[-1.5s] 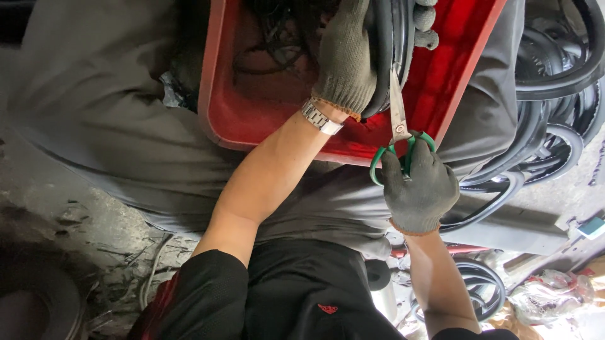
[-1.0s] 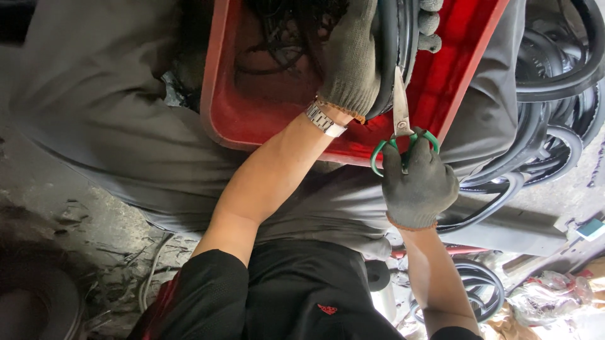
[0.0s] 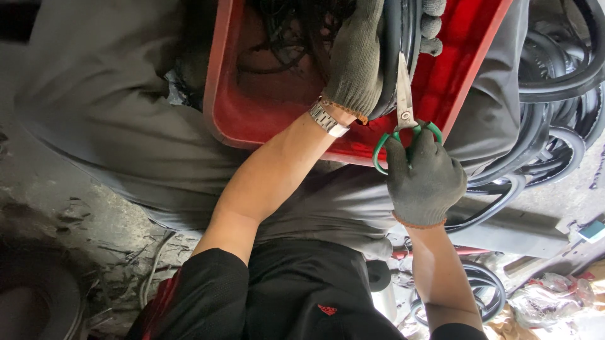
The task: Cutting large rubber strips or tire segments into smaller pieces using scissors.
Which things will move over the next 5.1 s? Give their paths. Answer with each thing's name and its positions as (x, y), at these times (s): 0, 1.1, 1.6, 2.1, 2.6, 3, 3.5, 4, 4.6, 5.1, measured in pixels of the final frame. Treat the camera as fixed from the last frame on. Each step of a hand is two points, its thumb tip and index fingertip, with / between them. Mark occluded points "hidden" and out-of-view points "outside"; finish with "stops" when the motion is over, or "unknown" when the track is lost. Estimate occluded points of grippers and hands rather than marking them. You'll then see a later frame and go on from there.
green-handled scissors: (406, 115) (401, 105) (406, 102) (418, 122) (403, 131) (403, 128) (404, 124) (407, 115) (401, 112) (405, 107)
left hand: (367, 4)/(397, 16) (367, 6)/(392, 7) (370, 7)/(396, 8) outside (354, 2)/outside outside (356, 6)/(382, 2) (373, 5)/outside outside (359, 1)/outside
right hand: (388, 137)/(412, 133) (383, 129)/(412, 121) (389, 125)/(414, 118) (408, 146)/(419, 136) (389, 152)/(412, 143) (388, 146)/(414, 141) (389, 143)/(415, 133) (401, 142)/(417, 135) (382, 133)/(416, 118) (386, 127)/(418, 117)

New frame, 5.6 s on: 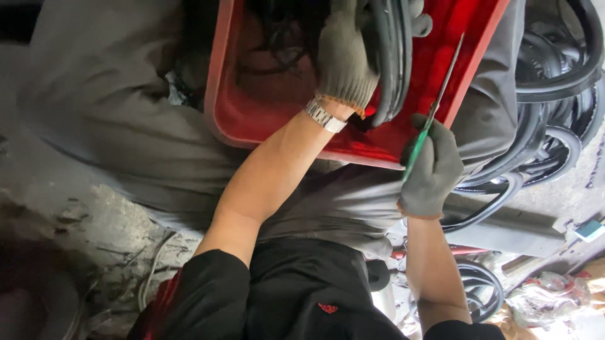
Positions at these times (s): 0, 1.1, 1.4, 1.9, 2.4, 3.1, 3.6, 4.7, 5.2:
green-handled scissors: (432, 113) (489, 120) (481, 115) (401, 131) (394, 120) (407, 111) (395, 79) (426, 73) (396, 88)
black rubber ring: (392, 47) (387, 42) (387, 41) (387, 42) (382, 40) (386, 25) outside (382, 15) (375, 3)
left hand: outside outside/(404, 6) outside/(399, 3) outside outside outside/(386, 8) (346, 17)/(354, 24) (288, 77)/(286, 79) outside
right hand: (428, 137)/(418, 122) (498, 148)/(515, 148) (477, 142)/(498, 141) (395, 155)/(408, 141) (385, 140)/(402, 128) (393, 132)/(419, 117) (380, 99)/(419, 78) (412, 99)/(427, 84) (384, 113)/(408, 99)

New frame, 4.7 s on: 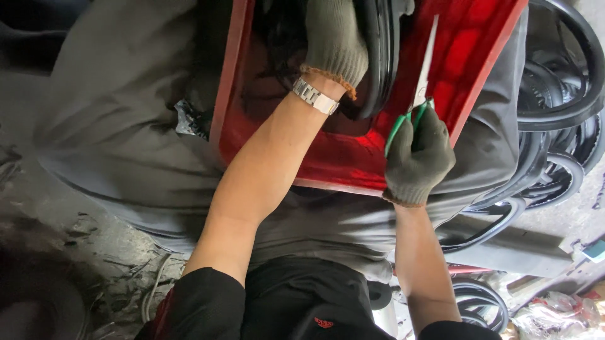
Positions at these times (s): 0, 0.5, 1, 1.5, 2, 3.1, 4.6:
green-handled scissors: (420, 96) (393, 109) (394, 104) (397, 100) (396, 98) (396, 86) (393, 97)
black rubber ring: (380, 42) (373, 33) (381, 31) stops
left hand: (292, 97)/(291, 100) (364, 12)/(359, 18) (361, 10)/(357, 16) (357, 22)/(352, 27) (320, 70)/(318, 73) (366, 15)/(366, 20) (307, 67)/(321, 72)
right hand: (408, 120)/(421, 106) (382, 132)/(404, 119) (384, 126)/(410, 111) (384, 123)/(413, 107) (381, 119)/(411, 105) (382, 112)/(412, 101) (379, 121)/(408, 106)

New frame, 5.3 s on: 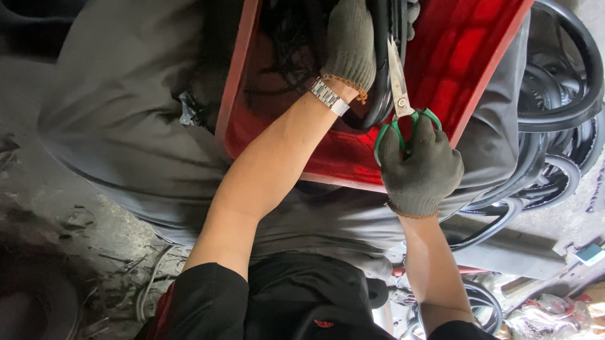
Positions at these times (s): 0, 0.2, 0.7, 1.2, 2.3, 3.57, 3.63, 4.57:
green-handled scissors: (402, 103) (399, 99) (401, 87) (396, 102) (396, 101) (406, 100) (405, 98) (412, 91)
black rubber ring: (387, 33) (385, 30) (387, 29) (380, 31) (390, 33) (396, 33) (396, 34) (402, 35)
left hand: outside/(375, 4) outside/(380, 6) (383, 11)/(400, 21) outside (365, 15)/(373, 23) (373, 2)/(392, 24) (375, 4)/(392, 24) (377, 15)/(391, 25)
right hand: (389, 125)/(408, 128) (387, 122)/(407, 124) (386, 112)/(412, 107) (384, 122)/(403, 121) (382, 123)/(406, 117) (393, 124)/(411, 127) (392, 123)/(412, 124) (396, 116)/(418, 115)

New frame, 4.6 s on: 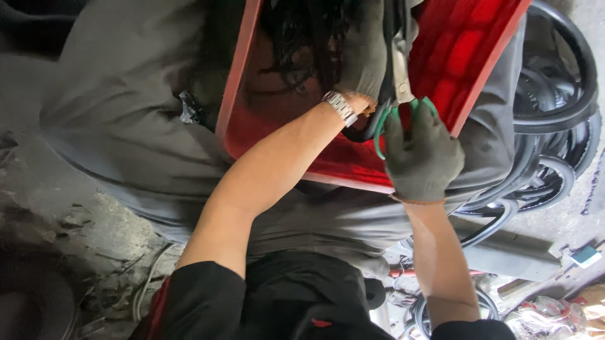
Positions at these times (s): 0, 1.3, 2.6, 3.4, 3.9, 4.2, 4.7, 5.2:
green-handled scissors: (403, 89) (395, 108) (387, 108) (391, 102) (391, 106) (391, 98) (391, 92) (393, 90)
black rubber ring: (392, 36) outside (391, 46) (391, 41) (388, 39) stops
left hand: (368, 16)/(382, 26) outside outside/(397, 3) outside/(403, 5) outside/(396, 2) outside/(386, 18) outside/(391, 4) (375, 13)/(384, 21)
right hand: (387, 114)/(409, 112) (387, 131)/(404, 121) (368, 126)/(389, 133) (377, 122)/(395, 129) (377, 126)/(393, 133) (375, 117)/(394, 123) (374, 113)/(395, 119) (377, 110)/(397, 114)

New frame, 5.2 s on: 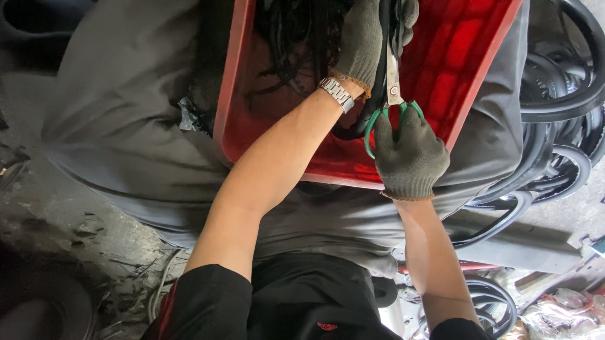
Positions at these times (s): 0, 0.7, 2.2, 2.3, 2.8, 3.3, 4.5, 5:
left hand: (378, 11)/(388, 18) outside/(400, 18) outside/(395, 3) outside/(393, 2) (367, 1)/(382, 11) outside/(394, 4) outside/(391, 7) outside/(388, 4)
right hand: (378, 113)/(400, 116) (380, 115)/(401, 121) (374, 122)/(400, 123) (375, 121)/(403, 116) (380, 112)/(404, 109) (387, 117)/(411, 112) (388, 121)/(409, 119) (390, 126)/(407, 121)

